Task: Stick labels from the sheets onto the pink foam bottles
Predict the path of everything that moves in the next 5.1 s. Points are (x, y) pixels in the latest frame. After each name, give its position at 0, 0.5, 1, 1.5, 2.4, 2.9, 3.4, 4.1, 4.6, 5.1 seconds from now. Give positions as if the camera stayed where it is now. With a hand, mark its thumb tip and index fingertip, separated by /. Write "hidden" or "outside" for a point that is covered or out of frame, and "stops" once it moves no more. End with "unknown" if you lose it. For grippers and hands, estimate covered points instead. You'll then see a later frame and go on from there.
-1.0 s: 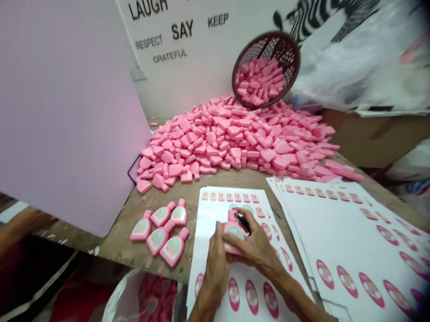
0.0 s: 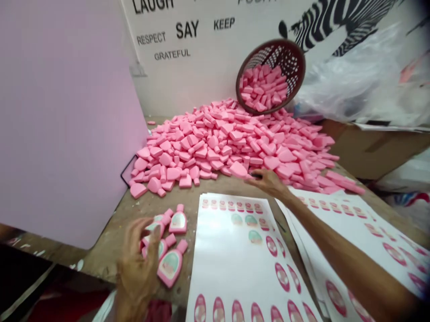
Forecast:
black tweezers: (268, 202) (286, 245) (274, 239) (274, 239) (285, 244) (277, 249) (273, 249) (272, 229) (246, 210) (200, 184)
pink foam bottle: hidden (251, 279) (250, 241) (250, 242) (245, 238) (244, 241) (243, 241) (239, 243) (182, 255) (109, 235)
green sticker label: (255, 237) (255, 237) (255, 237) (255, 237) (260, 239) (248, 243) (245, 244) (240, 245) (188, 261) (157, 249)
left hand: (162, 232)/(158, 223) (268, 278)/(268, 283) (258, 233)/(255, 236) (257, 232)/(255, 236) (247, 227)/(249, 230) (232, 226)/(255, 234) (231, 226)/(254, 234) (252, 248)/(250, 239) (183, 246)/(186, 246) (114, 227)/(119, 234)

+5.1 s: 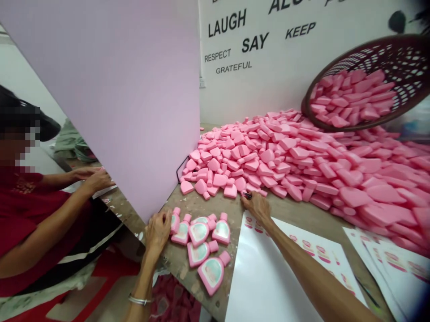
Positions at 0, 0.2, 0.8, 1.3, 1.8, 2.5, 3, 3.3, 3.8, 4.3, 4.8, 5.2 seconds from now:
black tweezers: (247, 196) (268, 199) (351, 288) (314, 262) (315, 264) (313, 263) (324, 265) (349, 276) (341, 292) (335, 286) (333, 282) (360, 273)
pink foam bottle: (163, 217) (173, 219) stops
pink foam bottle: hidden (251, 194) (297, 306) (286, 260) (285, 258) (285, 259) (283, 257) (283, 257) (297, 271) (292, 267) (295, 268) (290, 278)
green sticker label: (206, 248) (196, 240) (174, 221) stops
green sticker label: (292, 255) (292, 255) (292, 255) (292, 255) (295, 258) (295, 255) (296, 255) (308, 258) (299, 274) (294, 270) (297, 273) (291, 280)
left hand: (170, 213)/(171, 220) (181, 214)/(177, 211) (318, 305)/(311, 299) (301, 255)/(291, 252) (297, 253)/(291, 252) (297, 252)/(289, 249) (293, 249)/(288, 248) (274, 237)/(287, 248) (280, 244)/(307, 259) (275, 241)/(300, 250) (302, 263)/(305, 255) (312, 296)/(304, 275)
right hand: (244, 196)/(249, 198) (261, 203)/(263, 204) (346, 285)/(332, 289) (311, 258)/(309, 259) (311, 259)/(310, 262) (306, 257)/(311, 259) (310, 255)/(319, 263) (327, 262)/(320, 252) (317, 279)/(307, 269) (313, 276)/(304, 267) (313, 274)/(305, 267) (335, 269)/(331, 253)

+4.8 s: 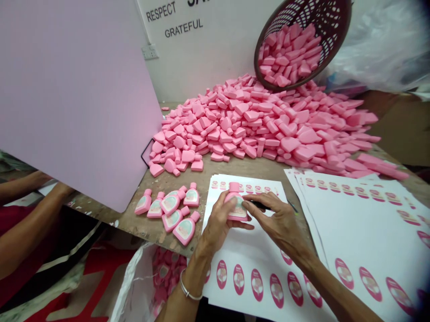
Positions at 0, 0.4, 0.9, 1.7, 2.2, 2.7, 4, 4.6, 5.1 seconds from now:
black tweezers: (257, 204) (274, 193) (251, 188) (234, 163) (297, 198) (315, 212) (276, 201) (278, 200) (283, 204)
pink foam bottle: (236, 204) (232, 212) (190, 215) (182, 208) stops
pink foam bottle: hidden hidden hidden (222, 163) (265, 203) (278, 223) (255, 203) (255, 202) (252, 205)
green sticker label: (237, 207) (232, 212) (195, 218) (183, 207) stops
left hand: (237, 198)/(242, 193) (241, 217)/(241, 206) (194, 210)/(199, 212) (211, 238)/(215, 230) unknown
right hand: (245, 204)/(243, 201) (260, 195)/(260, 186) (235, 195)/(238, 187) (230, 164)/(231, 164) (280, 202)/(280, 203) (298, 218)/(290, 216) (271, 198)/(272, 202) (267, 199)/(274, 200) (274, 200)/(267, 197)

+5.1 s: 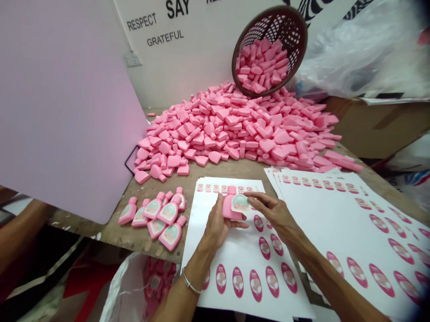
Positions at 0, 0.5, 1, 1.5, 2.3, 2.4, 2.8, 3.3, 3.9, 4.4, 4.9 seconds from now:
black tweezers: (259, 201) (257, 210) (256, 205) (268, 194) (265, 221) (258, 224) (263, 220) (267, 219) (311, 216) (388, 197) (284, 157)
pink foam bottle: (232, 205) (233, 208) (232, 208) (194, 221) (175, 212) stops
white label sheet: (238, 243) (238, 243) (238, 243) (238, 243) (238, 243) (238, 243) (238, 243) (232, 238) (265, 243) (357, 235) (344, 232)
green sticker label: (240, 203) (235, 209) (232, 209) (194, 221) (174, 211) stops
left hand: (223, 192)/(239, 198) (221, 195)/(241, 201) (240, 208)/(240, 203) (193, 213)/(193, 213) (211, 257)/(213, 240) (211, 259)/(214, 240) (212, 256)/(214, 239) (209, 221)/(219, 209) (211, 237)/(211, 223) (205, 228)/(199, 214) (207, 224)/(203, 213)
right hand: (250, 199)/(246, 196) (243, 205)/(241, 203) (246, 203)/(248, 193) (250, 198)/(256, 191) (255, 224)/(264, 223) (257, 223)/(260, 220) (258, 225)/(265, 226) (263, 220)/(265, 220) (301, 214)/(295, 209) (371, 194)/(373, 194) (271, 161)/(285, 160)

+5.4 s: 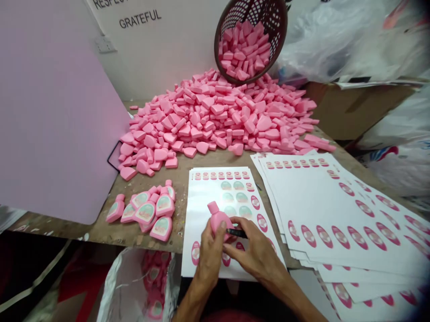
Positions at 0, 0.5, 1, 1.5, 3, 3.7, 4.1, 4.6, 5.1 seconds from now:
black tweezers: (236, 233) (247, 225) (247, 226) (247, 225) (244, 213) (238, 157) (246, 167) (271, 222) (266, 224)
pink foam bottle: (219, 221) (221, 232) (221, 231) (218, 230) (215, 231) (145, 199) (141, 197) stops
pink foam bottle: (236, 149) (236, 149) (236, 149) (236, 149) (236, 149) (225, 157) (233, 165) (228, 224) (248, 230)
green sticker label: (230, 212) (230, 212) (229, 228) (221, 233) (213, 233) (146, 200) (140, 197) stops
left hand: (223, 219)/(225, 216) (228, 226)/(229, 229) (226, 225)/(227, 223) (204, 217)/(222, 221) (226, 237)/(223, 226) (136, 191)/(136, 195) (117, 201)/(107, 188) (230, 217)/(229, 215) (250, 226)/(248, 230)
right hand: (228, 234)/(232, 218) (244, 222)/(245, 223) (240, 227)/(245, 227) (233, 224)/(230, 220) (226, 222)/(232, 202) (230, 163)/(236, 154) (233, 173)/(243, 166) (259, 222)/(259, 215) (263, 224)/(263, 226)

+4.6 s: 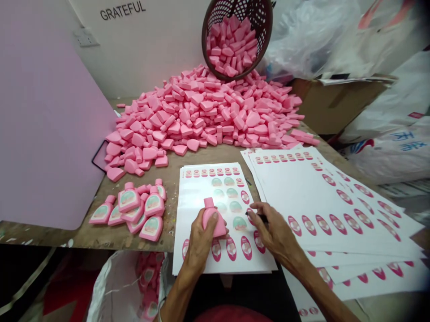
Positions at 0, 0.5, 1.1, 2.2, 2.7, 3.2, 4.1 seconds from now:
black tweezers: (259, 216) (255, 218) (258, 219) (251, 225) (249, 224) (245, 223) (221, 182)
pink foam bottle: (213, 220) (232, 227) (232, 227) (225, 226) (224, 225) (223, 225) (181, 218)
green sticker label: (240, 224) (240, 224) (242, 223) (228, 229) (227, 229) (225, 227) hidden
left hand: (219, 213)/(219, 212) (239, 221)/(237, 225) (236, 220)/(237, 222) (210, 210)/(232, 212) (208, 210)/(230, 211) (225, 221)/(228, 216) (186, 218)/(186, 216)
right hand: (248, 216)/(248, 209) (252, 218)/(252, 220) (251, 219)/(253, 219) (237, 223)/(233, 218) (235, 223)/(233, 217) (233, 223)/(233, 214) (210, 188)/(212, 179)

